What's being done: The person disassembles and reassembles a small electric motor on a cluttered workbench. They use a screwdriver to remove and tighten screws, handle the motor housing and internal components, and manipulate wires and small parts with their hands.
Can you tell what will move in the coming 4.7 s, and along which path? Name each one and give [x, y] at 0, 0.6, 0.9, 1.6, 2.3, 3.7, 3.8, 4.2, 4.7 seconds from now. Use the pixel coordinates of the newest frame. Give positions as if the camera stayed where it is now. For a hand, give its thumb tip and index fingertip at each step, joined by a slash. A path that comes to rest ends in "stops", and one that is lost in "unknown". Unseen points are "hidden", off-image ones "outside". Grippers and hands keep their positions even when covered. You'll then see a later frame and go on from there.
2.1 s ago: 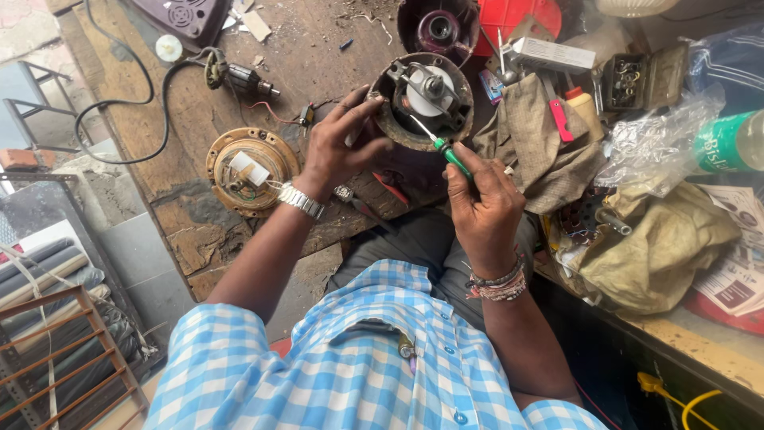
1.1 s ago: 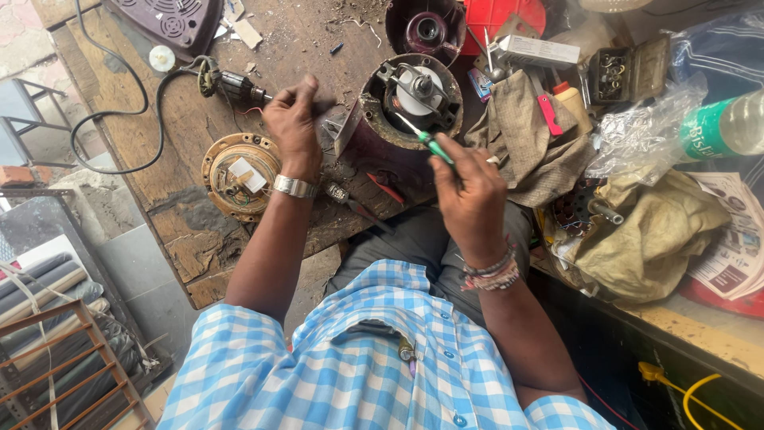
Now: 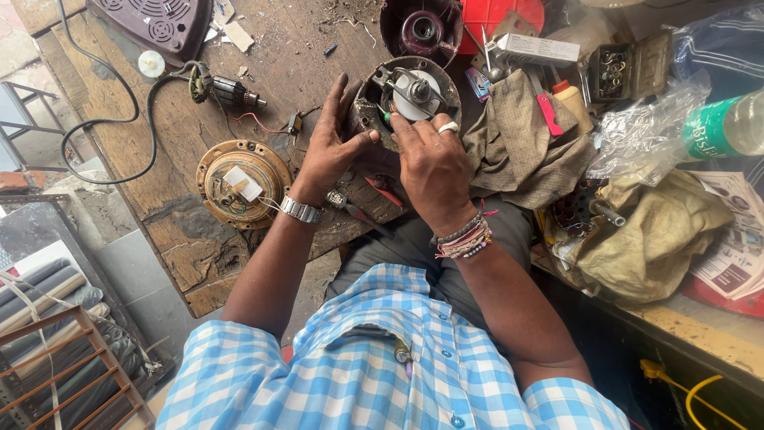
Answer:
small green screwdriver: [388, 117] [385, 120] [384, 116] [397, 119] [404, 134] [418, 144] [422, 136] [411, 132] [462, 126]
left hand: [377, 137]/[344, 74] [374, 139]/[346, 76] [375, 137]/[352, 78] [376, 133]/[350, 76] [378, 134]/[357, 76] [387, 109]/[417, 9] [377, 81]/[365, 11] [352, 102]/[354, 85] [310, 87]/[316, 94]
right hand: [397, 138]/[397, 113] [388, 141]/[392, 119] [382, 135]/[395, 114] [398, 127]/[402, 109] [406, 144]/[410, 124] [429, 156]/[424, 135] [431, 151]/[435, 124] [410, 141]/[422, 131] [463, 140]/[472, 134]

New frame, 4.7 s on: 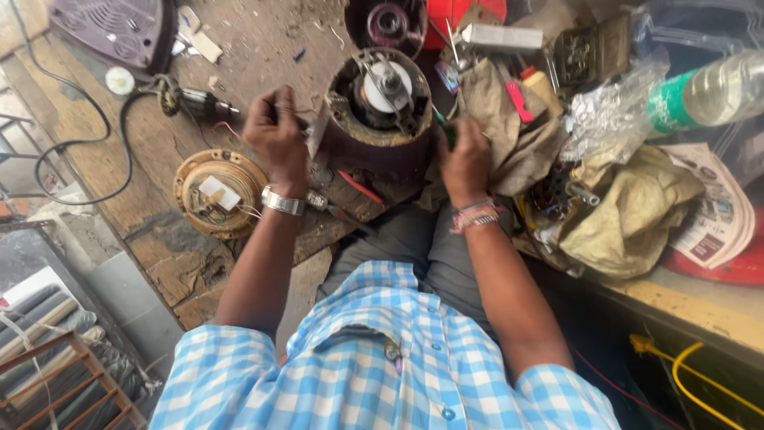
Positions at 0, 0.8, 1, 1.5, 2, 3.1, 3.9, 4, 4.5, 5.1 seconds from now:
long dark-handled screwdriver: hidden hidden hidden hidden [508, 61] [395, 154] [386, 158] [385, 156] [384, 152] [382, 147]
left hand: [284, 92]/[291, 99] [189, 48]/[201, 53] [267, 76]/[204, 63] [322, 110]/[296, 80] [368, 134]/[324, 84] [364, 133]/[300, 56] [365, 133]/[334, 70] stops
right hand: [442, 134]/[450, 126] [462, 20]/[465, 18] [453, 87]/[452, 76] [465, 93]/[472, 81] [498, 52]/[498, 47] [405, 183]/[412, 152] [394, 180]/[393, 155] [393, 177]/[393, 151] [391, 166]/[393, 146] [391, 160]/[387, 148]

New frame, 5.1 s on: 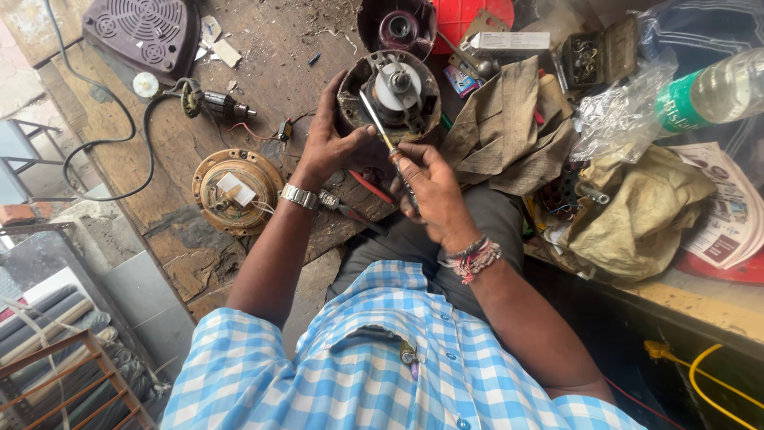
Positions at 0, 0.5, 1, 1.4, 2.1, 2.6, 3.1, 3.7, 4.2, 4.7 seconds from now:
right hand: [401, 162]/[397, 151] [400, 176]/[406, 145] [405, 178]/[410, 150] [414, 168]/[413, 142] [423, 159]/[411, 146] [405, 162]/[398, 147] [415, 160]/[406, 139] [407, 173]/[402, 155] [393, 168]/[400, 142] [399, 165]/[404, 133]

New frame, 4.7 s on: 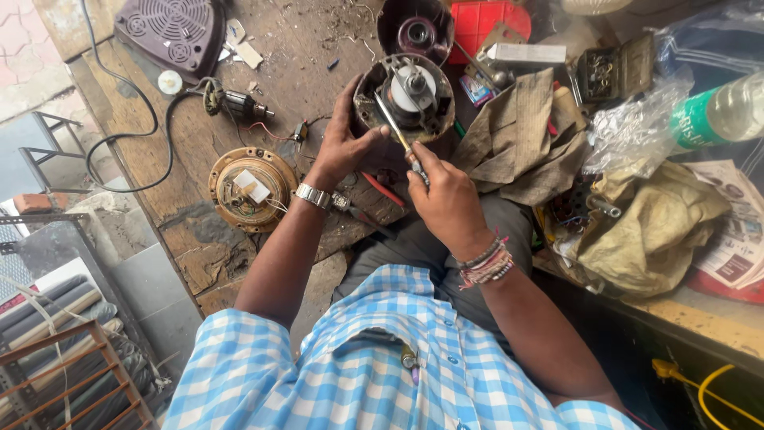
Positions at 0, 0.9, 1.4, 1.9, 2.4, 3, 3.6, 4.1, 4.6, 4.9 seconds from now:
long dark-handled screwdriver: [407, 148] [420, 143] [416, 144] [478, 182] [511, 173] [475, 92] hidden hidden hidden hidden
left hand: [389, 133]/[362, 72] [390, 137]/[360, 78] [386, 140]/[358, 80] [370, 113]/[350, 74] [374, 84]/[366, 77] [362, 84]/[363, 84] [336, 58]/[338, 47] [355, 73]/[353, 48] [367, 84]/[370, 68] [367, 85]/[371, 71]
right hand: [411, 172]/[417, 140] [435, 158]/[425, 143] [436, 155]/[421, 147] [496, 219]/[495, 186] [514, 206]/[522, 180] [477, 122]/[490, 92] [414, 100]/[432, 65] [395, 115]/[428, 65] [399, 125]/[410, 68] [402, 130]/[408, 71]

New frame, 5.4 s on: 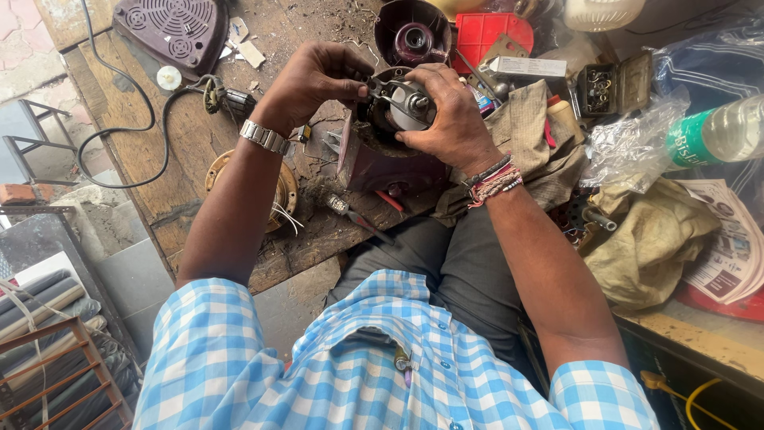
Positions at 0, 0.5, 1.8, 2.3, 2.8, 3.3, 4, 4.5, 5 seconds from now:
left hand: [364, 85]/[370, 70] [362, 67]/[366, 63] [362, 78]/[357, 80] [367, 73]/[364, 78] [367, 87]/[371, 73] [369, 78]/[370, 75] [385, 151]/[325, 102] [385, 133]/[362, 80] [385, 134]/[364, 79]
right hand: [398, 138]/[407, 78] [398, 138]/[406, 78] [394, 137]/[403, 78] [389, 135]/[407, 80] [389, 135]/[409, 80] [387, 137]/[407, 82] [401, 132]/[404, 72] [409, 122]/[402, 67] [406, 134]/[402, 75]

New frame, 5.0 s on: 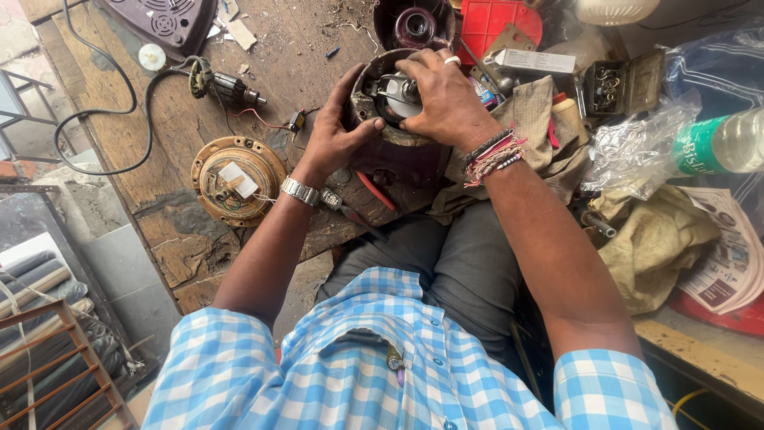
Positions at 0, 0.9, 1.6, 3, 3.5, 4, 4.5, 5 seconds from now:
maroon mixer housing: [399, 122] [400, 121] [397, 117] [394, 108] [397, 113] [374, 126] [378, 124] [386, 123]
motor with white disc and metal bracket: [403, 96] [404, 93] [401, 87] [415, 65] [393, 83] [369, 100] [375, 100] [384, 95]
brown striped rag: [529, 143] [529, 143] [529, 143] [529, 143] [529, 143] [514, 147] [607, 97] [589, 107]
red-handled cutters: [376, 190] [376, 190] [376, 190] [350, 185] [355, 197] stops
left hand: [382, 125]/[362, 66] [363, 71]/[370, 59] [359, 74]/[366, 62] [317, 101]/[314, 109] [401, 118]/[371, 37] [393, 128]/[355, 48] [393, 159]/[370, 58] [401, 154]/[374, 54]
right hand: [404, 125]/[401, 63] [446, 95]/[440, 81] [439, 99]/[451, 94] [365, 215]/[359, 201] [425, 177]/[446, 148] [500, 150]/[494, 139] [613, 124]/[612, 115] [481, 97]/[484, 104]

